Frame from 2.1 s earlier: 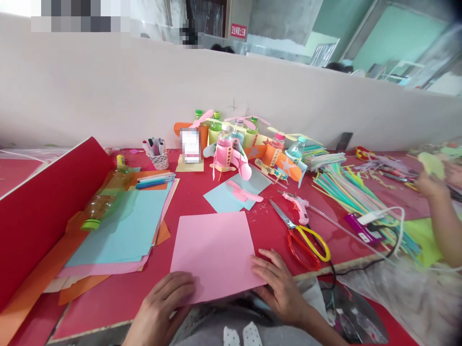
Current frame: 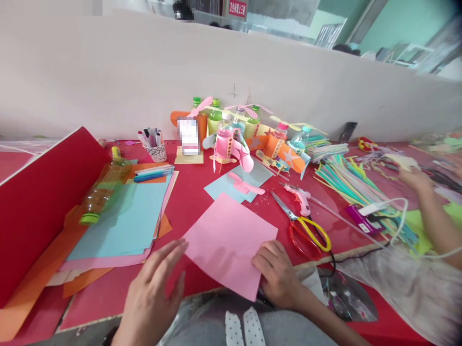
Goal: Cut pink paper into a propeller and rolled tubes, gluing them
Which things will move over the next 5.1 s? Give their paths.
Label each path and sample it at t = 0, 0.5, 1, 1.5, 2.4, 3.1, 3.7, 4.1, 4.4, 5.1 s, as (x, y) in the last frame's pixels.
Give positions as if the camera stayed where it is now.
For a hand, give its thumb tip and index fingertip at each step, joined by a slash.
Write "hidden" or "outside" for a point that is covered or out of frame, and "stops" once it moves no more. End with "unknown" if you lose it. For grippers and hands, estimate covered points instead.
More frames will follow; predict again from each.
pink paper sheet: (229, 243) (219, 240) (220, 237) (221, 230) stops
left hand: (180, 271)/(186, 245) (194, 277)/(206, 277) (188, 270)/(198, 262) (194, 267)/(196, 266) (197, 257)/(190, 267) (196, 259)/(189, 267) (197, 262)/(196, 261) (198, 258)/(190, 268) stops
right hand: (259, 267)/(256, 270) (264, 263)/(247, 252) (258, 248)/(257, 245) (258, 239)/(260, 244) (261, 237)/(266, 245) (261, 239)/(266, 245) (260, 242)/(263, 247) (260, 238)/(266, 246) stops

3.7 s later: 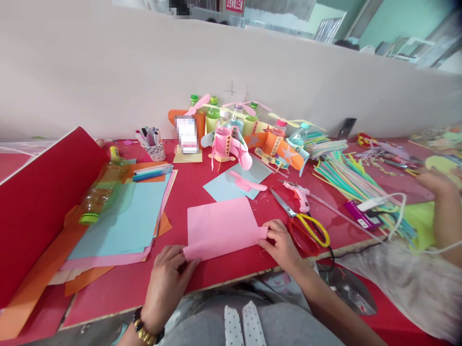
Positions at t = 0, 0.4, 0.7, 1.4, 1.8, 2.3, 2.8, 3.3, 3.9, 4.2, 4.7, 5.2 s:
left hand: (197, 259)/(196, 259) (198, 255)/(190, 266) (198, 255)/(189, 266) (198, 254)/(190, 264) (198, 254)/(189, 265) (197, 252)/(189, 263) (196, 251)/(190, 261) (195, 251)/(198, 235) (216, 271)/(232, 250) (216, 272)/(232, 250) (218, 271)/(232, 250) (219, 268)/(233, 251)
right hand: (259, 239)/(263, 243) (259, 235)/(266, 242) (258, 235)/(266, 241) (257, 235)/(267, 241) (256, 235)/(266, 240) (256, 234)/(265, 240) (255, 234)/(264, 240) (256, 235)/(260, 230) (256, 235)/(256, 240) (249, 242)/(249, 249) (239, 245)/(238, 249) (254, 240)/(253, 245)

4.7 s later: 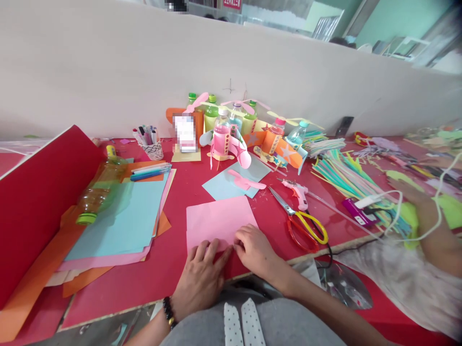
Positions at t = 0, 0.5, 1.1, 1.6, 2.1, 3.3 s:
pink paper sheet: (219, 224) (220, 224) (216, 225) (216, 224) (216, 227) (208, 236)
left hand: (218, 270)/(231, 249) (219, 266)/(233, 249) (214, 268)/(225, 250) (213, 268)/(223, 250) (183, 283)/(197, 262) (202, 300)/(222, 281)
right hand: (239, 244)/(238, 247) (254, 239)/(252, 243) (267, 234)/(267, 236) (244, 249)/(239, 252) (249, 252)/(240, 247) (248, 233)/(243, 217)

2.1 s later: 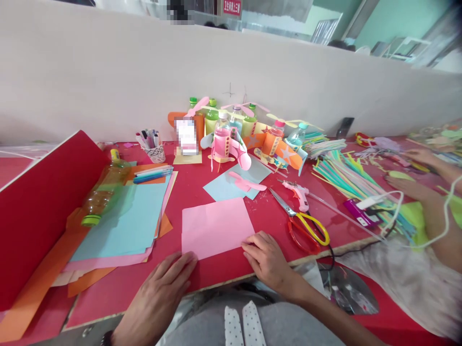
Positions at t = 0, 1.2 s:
pink paper sheet: (217, 228) (208, 237)
left hand: (184, 284)/(198, 262) (203, 300)/(222, 281)
right hand: (249, 252)/(241, 248) (249, 233)/(244, 218)

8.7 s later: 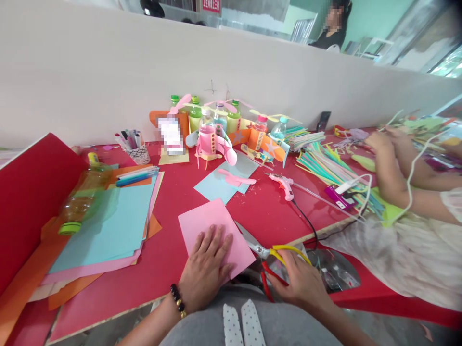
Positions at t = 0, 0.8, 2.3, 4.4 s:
pink paper sheet: hidden (216, 240) (226, 248) (228, 246)
scissors with red and yellow handles: (269, 257) (261, 246) (284, 260) (276, 263)
right hand: (274, 272)/(276, 253) (266, 260)/(268, 244) (290, 278)/(292, 257) (300, 253)/(276, 289)

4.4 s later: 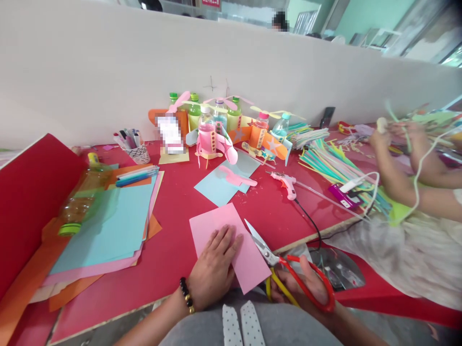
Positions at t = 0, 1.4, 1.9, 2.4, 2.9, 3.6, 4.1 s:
scissors with red and yellow handles: (279, 264) (289, 269) (287, 269) (287, 269) (286, 270) (283, 265) (278, 259)
left hand: (228, 259)/(243, 236) (243, 255)/(250, 231) (242, 255)/(249, 231) (245, 256)/(250, 231) (245, 258)/(250, 231) (247, 258)/(249, 230) (243, 256)/(248, 230)
right hand: (304, 255)/(279, 291) (308, 264)/(284, 290) (311, 263)/(284, 296) (311, 265)/(283, 297) (309, 267)/(284, 299) (305, 260)/(280, 291) (297, 253)/(276, 282)

